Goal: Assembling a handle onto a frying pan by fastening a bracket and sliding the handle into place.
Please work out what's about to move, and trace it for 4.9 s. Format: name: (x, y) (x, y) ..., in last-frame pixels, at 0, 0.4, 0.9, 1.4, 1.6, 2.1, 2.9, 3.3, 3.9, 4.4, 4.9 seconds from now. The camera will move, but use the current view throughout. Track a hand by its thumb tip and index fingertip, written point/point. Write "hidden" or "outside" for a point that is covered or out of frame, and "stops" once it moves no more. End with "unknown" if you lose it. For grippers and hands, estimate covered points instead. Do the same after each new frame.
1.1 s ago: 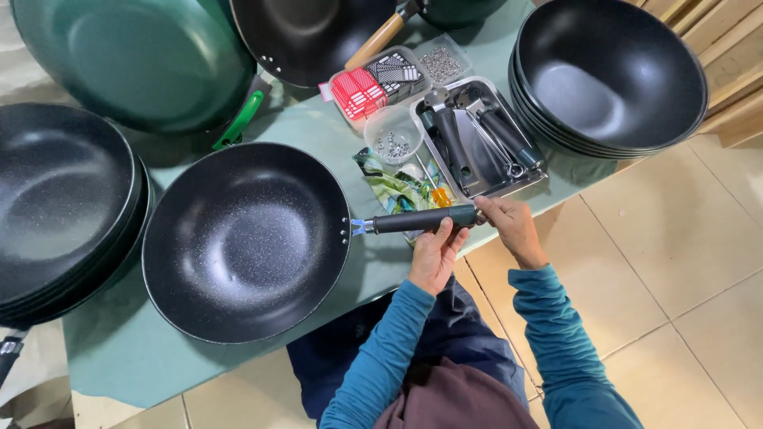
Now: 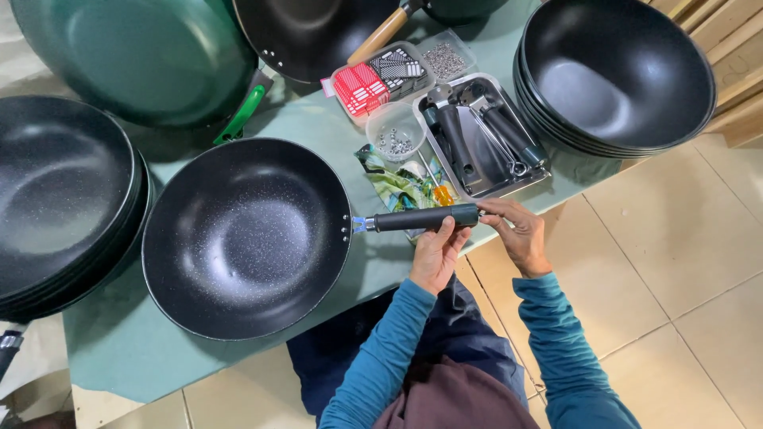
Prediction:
right hand: (478, 214)/(478, 203) (480, 203)/(484, 184) (486, 208)/(488, 194) (480, 212)/(480, 206) (484, 203)/(490, 186) (487, 194)/(482, 191) (479, 199)/(481, 189) (485, 217)/(485, 201) (482, 196)/(490, 183) (476, 221)/(477, 197) (479, 211)/(485, 195)

